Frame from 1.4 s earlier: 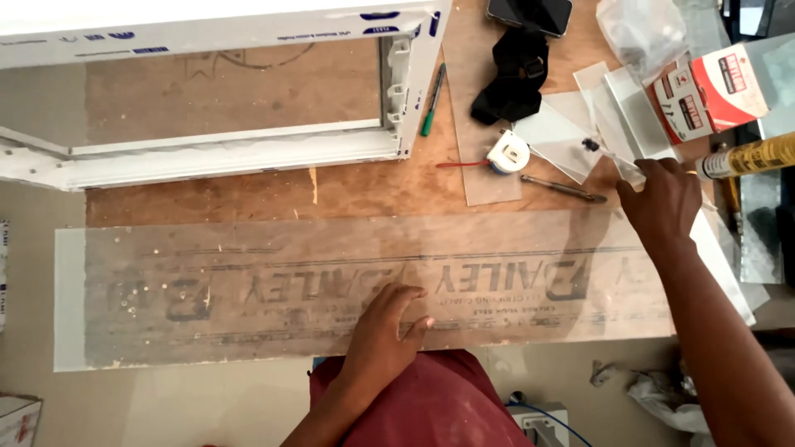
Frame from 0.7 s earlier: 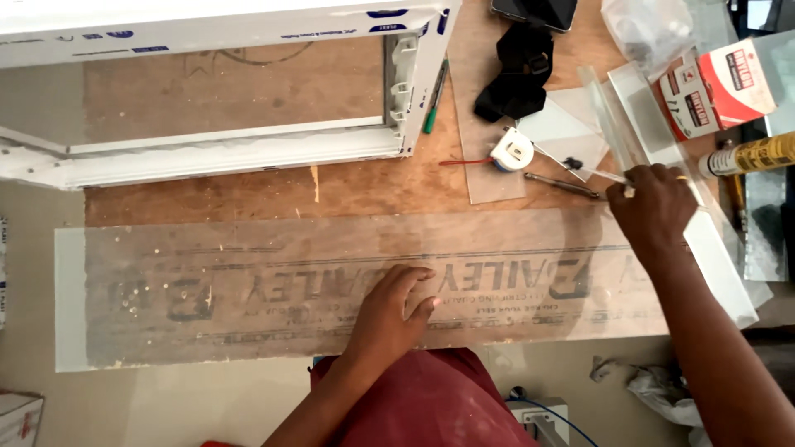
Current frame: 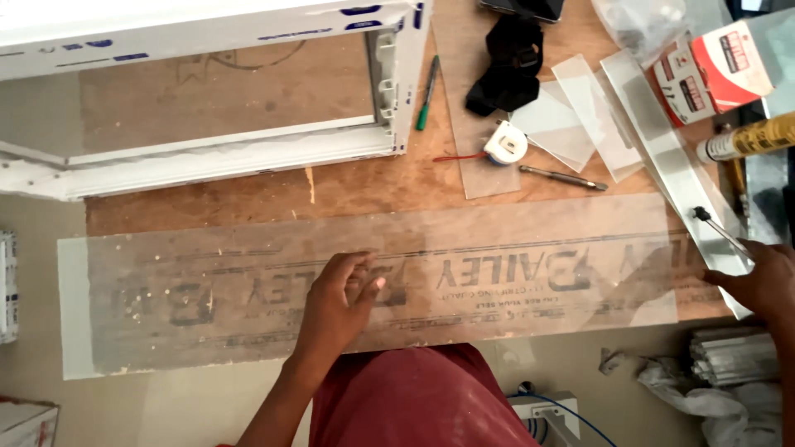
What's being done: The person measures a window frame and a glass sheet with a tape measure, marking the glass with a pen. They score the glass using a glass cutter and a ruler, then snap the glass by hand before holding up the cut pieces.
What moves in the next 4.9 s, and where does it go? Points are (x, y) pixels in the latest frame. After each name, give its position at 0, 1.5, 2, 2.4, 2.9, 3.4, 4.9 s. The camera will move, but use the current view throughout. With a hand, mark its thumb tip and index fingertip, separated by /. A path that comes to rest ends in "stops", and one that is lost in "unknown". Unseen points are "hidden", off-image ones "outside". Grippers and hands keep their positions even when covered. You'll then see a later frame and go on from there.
narrow glass strip used as a ruler: (678, 186) (552, 292) (378, 338) (386, 326) (382, 323) (382, 319) (385, 314)
white-handled brush with black tip: (738, 246) (584, 416) (416, 440) (417, 425) (406, 365) stops
left hand: (382, 281)/(375, 252) (355, 321)/(349, 281) (382, 333)/(363, 230) (382, 328)/(369, 224) stops
right hand: (702, 275)/(733, 251) (536, 422)/(578, 383) (386, 435)/(420, 397) (385, 424)/(420, 384) (367, 385)/(408, 343) (371, 378)/(406, 341) (371, 377)/(406, 340)

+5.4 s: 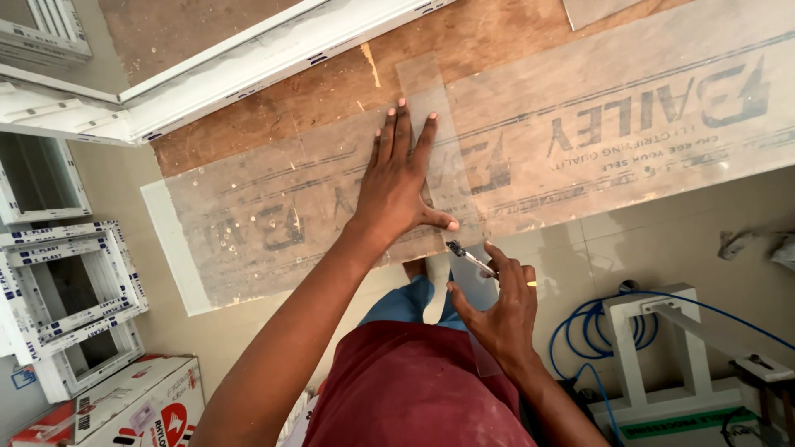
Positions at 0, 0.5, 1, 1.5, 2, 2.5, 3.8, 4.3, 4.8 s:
white-handled brush with black tip: (492, 274) (509, 276) (527, 270) (508, 274) (477, 170) (497, 242) (572, 29) stops
metal glass cutter: hidden hidden hidden hidden hidden hidden outside (615, 125) (462, 156)
left hand: (456, 242)/(431, 115) (456, 239)/(427, 116) (453, 233)/(423, 114) (452, 233)/(422, 113) stops
right hand: (452, 288)/(487, 245) (485, 278)/(500, 253) (527, 280)/(528, 249) (515, 295)/(501, 259) (481, 181)/(467, 149) (510, 263)/(492, 227) outside (650, 119)/(621, 113) (459, 146)/(465, 128)

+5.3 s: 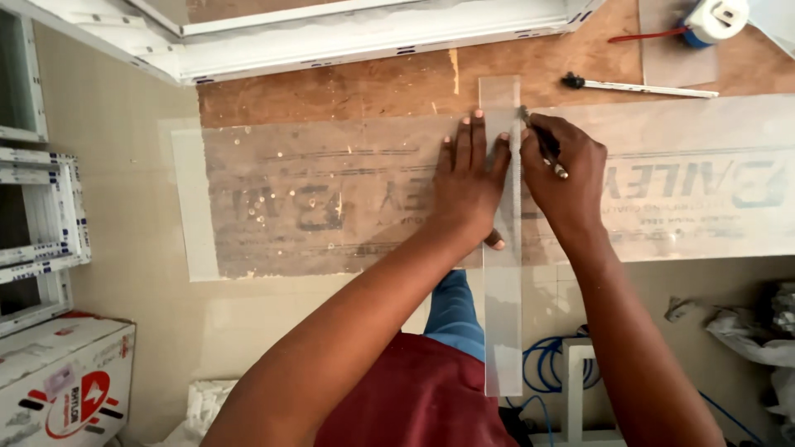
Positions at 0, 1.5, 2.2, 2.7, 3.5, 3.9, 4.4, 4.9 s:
large frosted glass sheet: (534, 186) (534, 186) (534, 186) (534, 186) (405, 207) (308, 232) (281, 240) (276, 244)
narrow glass strip used as a ruler: (502, 236) (500, 230) (504, 229) (538, 252) (443, 228) (363, 245) (318, 252) (329, 272)
metal glass cutter: (544, 144) (540, 229) (538, 278) (587, 285) (483, 269) (386, 287) (333, 288) (342, 307)
left hand: (490, 245)/(502, 134) (494, 244)/(502, 132) (499, 242)/(501, 128) (213, 188)/(124, 177) (23, 219)/(40, 233) outside outside outside
right hand: (527, 132)/(534, 118) (527, 222)/(529, 203) (484, 290)/(523, 270) (526, 313)/(560, 279) (454, 281)/(473, 258) (365, 301)/(376, 271) (315, 302)/(326, 262) (322, 315)/(334, 290)

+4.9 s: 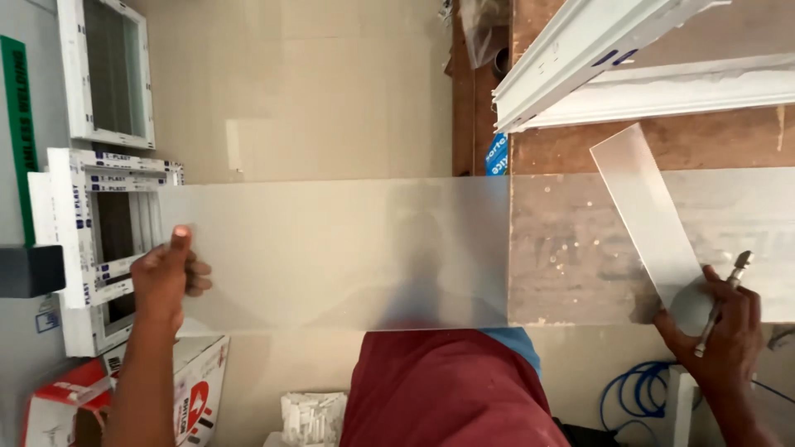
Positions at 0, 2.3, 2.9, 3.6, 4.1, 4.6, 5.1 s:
large frosted glass sheet: (503, 251) (769, 213) outside outside outside outside outside
cut frosted glass piece: hidden hidden (752, 203) (752, 203) (752, 203) (752, 203) (714, 222)
narrow glass strip used as a ruler: (677, 273) hidden outside outside outside outside (637, 320)
metal glass cutter: (723, 304) hidden outside outside outside outside (668, 373)
left hand: (186, 230)/(193, 262) (651, 182)/(634, 219) outside outside outside (580, 223)/(542, 207) (545, 280)/(523, 215)

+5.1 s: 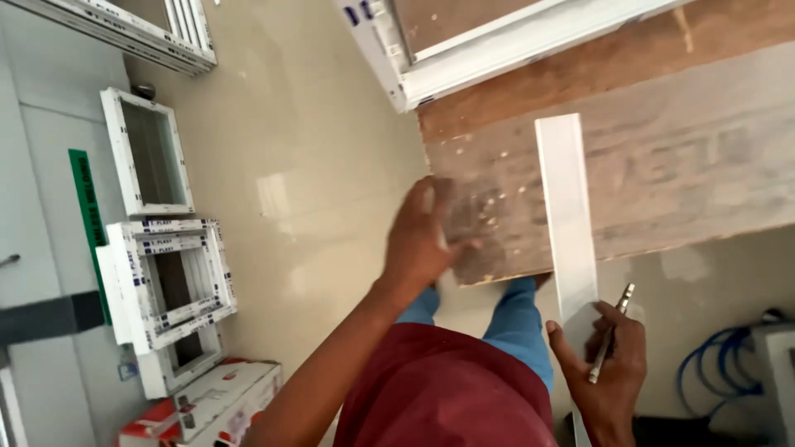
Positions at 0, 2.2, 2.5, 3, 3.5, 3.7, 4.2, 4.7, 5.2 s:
cut frosted glass piece: (634, 168) (599, 291) (556, 221) (487, 192) (505, 202) (503, 193) stops
narrow glass strip used as a ruler: (576, 279) hidden outside (772, 261) (744, 223) (742, 218) (746, 204) (747, 193) (744, 192)
metal glass cutter: (611, 333) hidden hidden outside (788, 249) (788, 240) outside (794, 242) (790, 243)
left hand: (474, 242)/(441, 181) (578, 317)/(564, 304) (547, 261)/(533, 252) (515, 232)/(494, 216) (564, 266)/(564, 277) (639, 258)/(616, 255) (733, 201)/(712, 94) (726, 203)/(714, 91) (729, 207)/(709, 93)

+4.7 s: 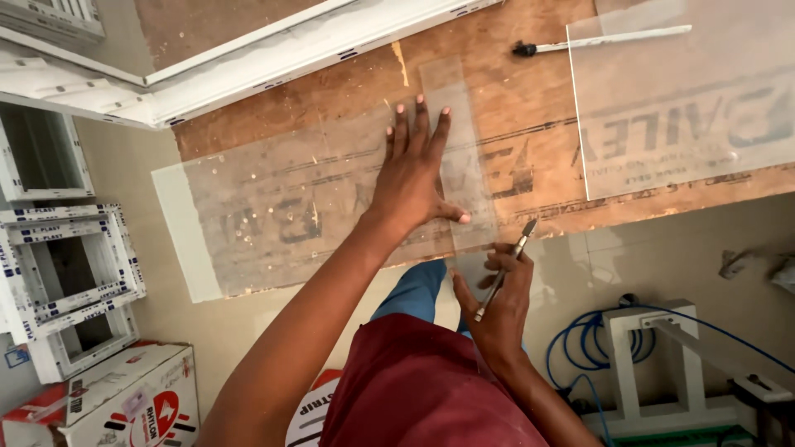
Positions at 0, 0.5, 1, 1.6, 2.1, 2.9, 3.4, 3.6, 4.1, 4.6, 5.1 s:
metal glass cutter: (506, 269) (504, 270) (505, 271) (503, 270) (501, 271) (538, 263) (494, 265) (495, 265) (493, 266) (534, 209) (542, 163)
right hand: (456, 275)/(489, 255) (455, 273)/(488, 256) (457, 275)/(489, 258) (455, 274)/(487, 257) (454, 274)/(487, 257) (511, 249)/(524, 232) (450, 271)/(486, 243) (451, 272)/(487, 243) (450, 271)/(485, 245) (529, 222)/(524, 187) (572, 112)/(560, 92)

